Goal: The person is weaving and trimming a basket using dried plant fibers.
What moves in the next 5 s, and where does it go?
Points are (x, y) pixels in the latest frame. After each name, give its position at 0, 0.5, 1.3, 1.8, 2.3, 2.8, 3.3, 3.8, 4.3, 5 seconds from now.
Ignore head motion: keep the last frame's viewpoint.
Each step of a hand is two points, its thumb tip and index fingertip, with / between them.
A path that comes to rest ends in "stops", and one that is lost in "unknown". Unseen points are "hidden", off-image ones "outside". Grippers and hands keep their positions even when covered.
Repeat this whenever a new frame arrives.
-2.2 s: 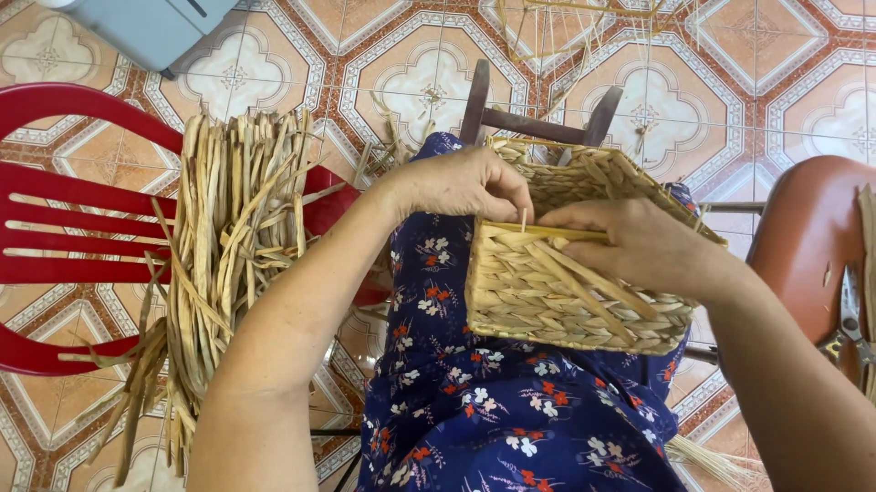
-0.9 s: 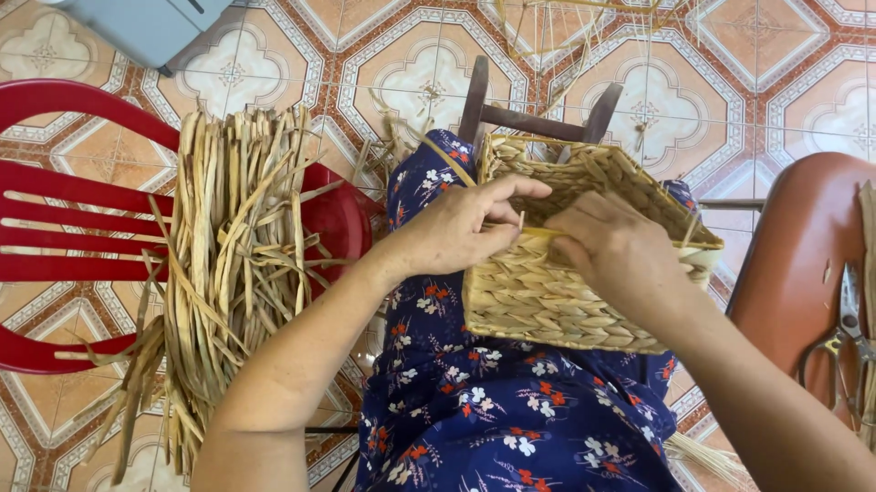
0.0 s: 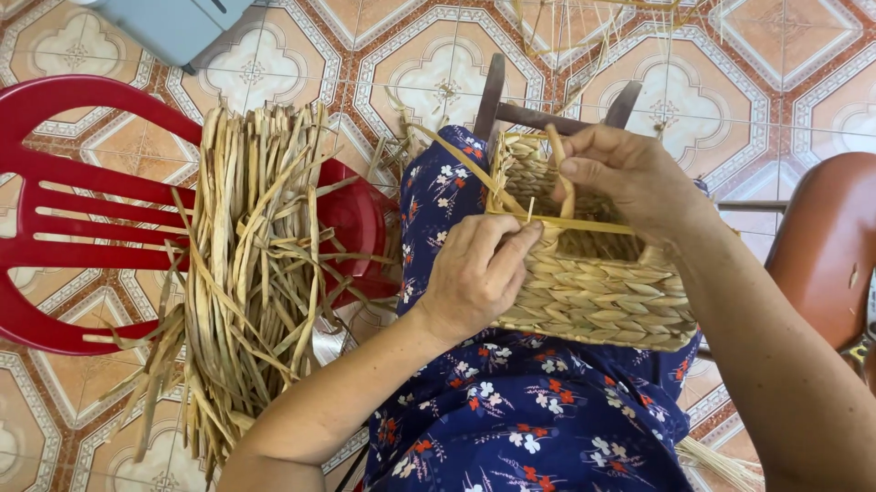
long dried fiber strand: (468, 164) (471, 167) (477, 165) (481, 166) (476, 168) (447, 161) (441, 140) (437, 135) (426, 142) (413, 151)
dried fiber strand: (561, 171) (551, 231) hidden hidden hidden hidden hidden hidden hidden hidden
left hand: (524, 256)/(538, 225) (529, 257)/(538, 240) (543, 240)/(524, 238) (546, 242)/(541, 214) (545, 250)/(546, 238) (524, 251)/(518, 230) (516, 247)/(506, 223) (504, 235)/(510, 229) (516, 227)/(523, 230) (508, 197)/(502, 180)
right hand: (563, 169)/(556, 170) (557, 217)/(545, 213) (551, 218)/(539, 210) (555, 248)/(554, 208) (548, 254)/(550, 218) (555, 251)/(558, 235) (535, 251)/(524, 233) (534, 274)/(515, 238) (519, 249)/(527, 240) (528, 220)/(533, 209)

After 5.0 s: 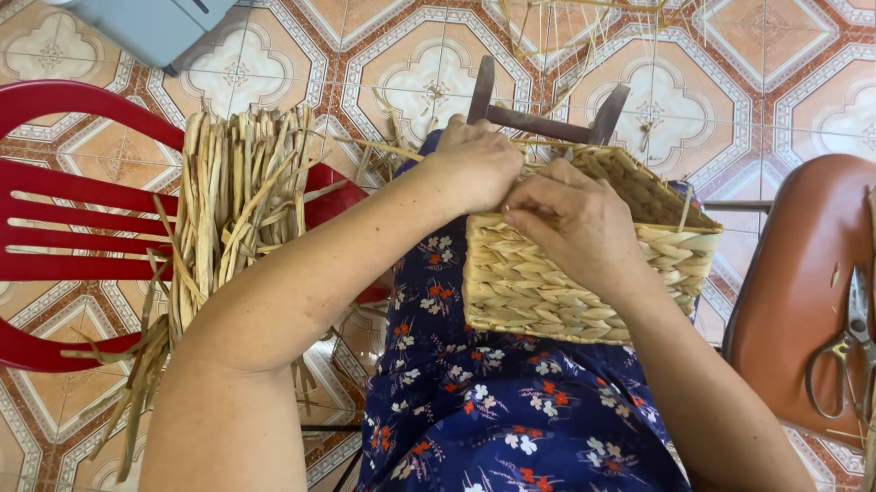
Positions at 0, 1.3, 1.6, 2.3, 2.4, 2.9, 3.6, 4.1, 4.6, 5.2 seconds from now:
woven rectangular basket: (586, 243) (590, 247) (585, 246) (583, 240) (583, 240) (572, 252) (570, 250) (568, 248) (583, 244) (587, 253)
metal scissors: (857, 331) hidden (775, 325) (547, 296) (555, 304) (583, 241) (569, 235) (580, 243) (500, 306) (477, 274)
long dried fiber strand: (397, 150) (425, 189) stops
left hand: (493, 196)/(486, 179) (438, 252)/(439, 241) (504, 277)/(490, 250) (469, 251)/(461, 248) (447, 230)/(439, 218) (476, 256)/(477, 248) (481, 265)/(485, 254) (447, 227)/(451, 216) (492, 216)/(516, 213) (509, 228)/(520, 228)

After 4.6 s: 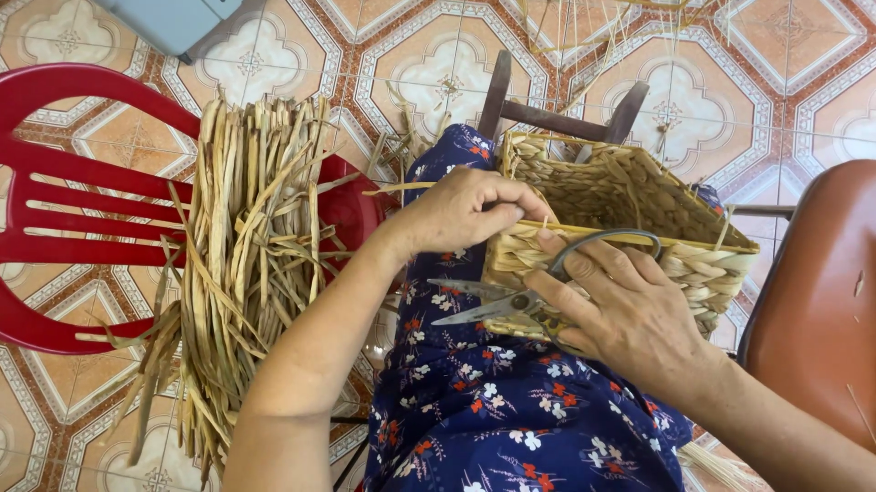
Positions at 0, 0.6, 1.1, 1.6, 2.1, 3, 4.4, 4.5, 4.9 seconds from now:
woven rectangular basket: (613, 243) (616, 253) (620, 253) (620, 253) (615, 269) (627, 261) (621, 263) (620, 265) (613, 264)
metal scissors: (526, 302) (503, 269) (751, 295) (747, 339) (765, 288) (797, 267) (656, 342) (650, 338) (660, 336)
left hand: (521, 210)/(545, 209) (536, 224)/(547, 224) (532, 208)/(534, 199) (545, 306)/(535, 298) (690, 233)/(688, 219) (690, 200)/(692, 191) (692, 285)/(698, 284) (685, 287)/(691, 286) (686, 297)/(684, 299)
right hand: (562, 340)/(532, 274) (534, 311)/(516, 245) (719, 335)/(769, 288) (739, 383)/(774, 332) (777, 354)/(778, 289) (785, 328)/(807, 267) (662, 382)/(694, 320) (657, 378)/(692, 316) (670, 377)/(698, 320)

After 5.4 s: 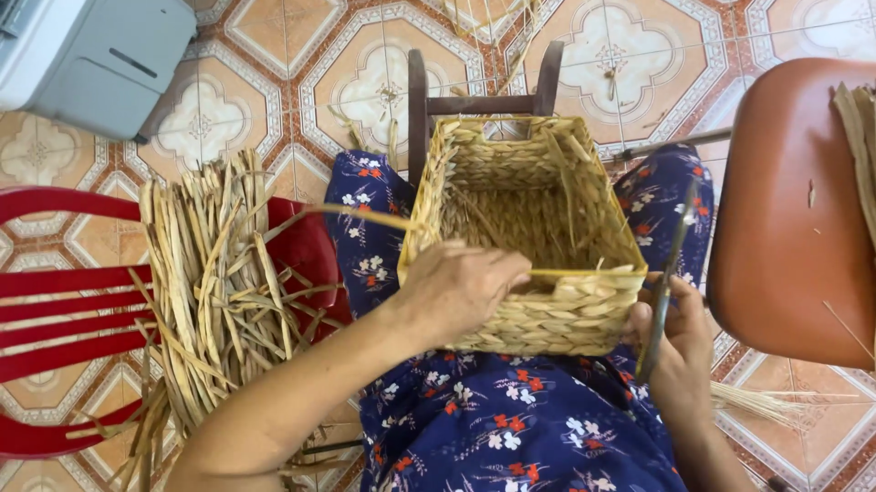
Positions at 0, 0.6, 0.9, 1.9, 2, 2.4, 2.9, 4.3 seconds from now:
woven rectangular basket: (523, 235) (468, 150) (465, 149) (444, 142) stops
metal scissors: (664, 287) (591, 253) (612, 244) (551, 231) (551, 234) (606, 248) (587, 259) (587, 255)
dried fiber strand: (476, 221) (476, 221) (476, 221) (450, 160) (451, 163) (427, 186) stops
left hand: (523, 272)/(516, 276) (481, 266)/(492, 256) (493, 265)/(492, 251) (543, 241)/(540, 235) (540, 236)/(538, 234) (544, 247)/(536, 241) (546, 248)/(536, 242) (533, 223)/(526, 233)
right hand: (642, 306)/(651, 280) (587, 265)/(591, 243) (609, 278)/(620, 237) (576, 242)/(585, 240) (582, 251)/(589, 248) (629, 285)/(621, 236) (596, 286)/(606, 256) (597, 281)/(601, 249)

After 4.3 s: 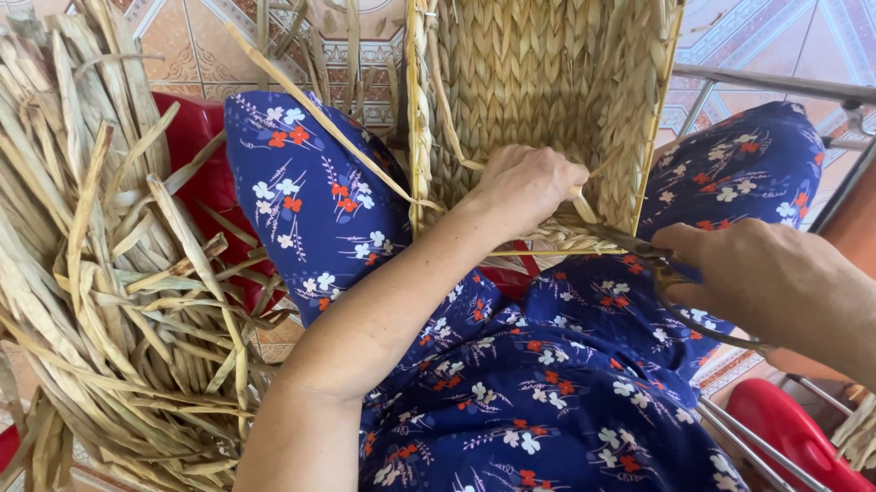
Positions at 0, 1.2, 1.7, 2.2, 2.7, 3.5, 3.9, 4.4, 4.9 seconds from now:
metal scissors: (649, 253) (557, 246) (535, 266) (544, 268) (525, 268) (617, 255) (613, 269) (559, 262) (563, 259)
long dried fiber strand: (326, 120) (326, 120) (318, 120) (302, 143) (314, 143) hidden hidden hidden hidden
left hand: (569, 178)/(557, 191) (140, 197)/(109, 167) (436, 214)/(439, 223) (445, 204)/(443, 215) (441, 217)/(432, 217) outside (474, 207)/(478, 191) (513, 215)/(492, 217) (477, 209)/(473, 217)
right hand: (662, 299)/(665, 244) (578, 301)/(575, 231) (571, 320)/(553, 253) (578, 299)/(547, 258) (554, 312)/(539, 262) (659, 325)/(645, 255) (640, 341)/(634, 258) (587, 316)/(569, 255) (593, 317)/(576, 251)

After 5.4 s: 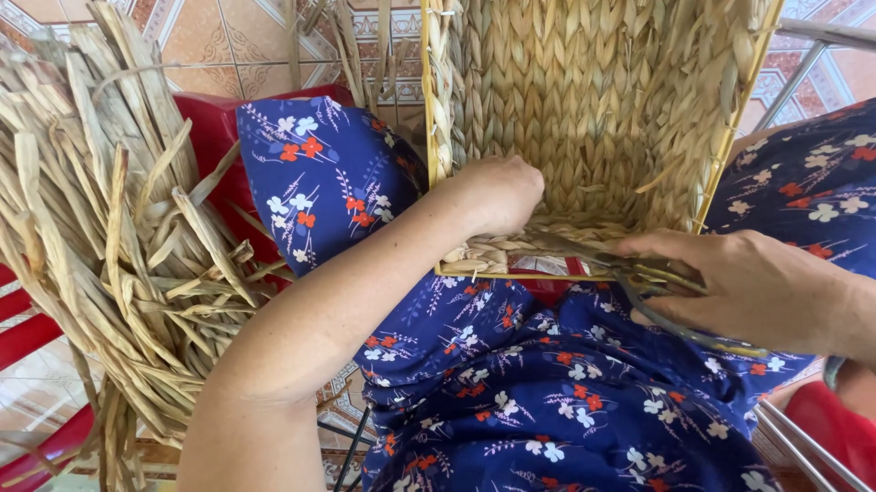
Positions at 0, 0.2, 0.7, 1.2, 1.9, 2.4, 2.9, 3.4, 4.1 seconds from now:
metal scissors: (605, 258) (620, 262) (601, 264) (577, 264) (648, 244) (580, 225) (583, 231) (571, 228) (685, 267)
left hand: (506, 208)/(504, 214) (508, 216)/(503, 223) (516, 227)/(498, 221) (502, 198)/(498, 197) (543, 188)/(541, 187) unknown
right hand: (644, 316)/(620, 244) (652, 326)/(633, 247) (636, 321)/(615, 249) (597, 306)/(579, 252) (682, 307)/(674, 231) (592, 259)/(592, 218) (593, 260)/(598, 223) (593, 261)/(586, 241) (735, 325)/(711, 271)

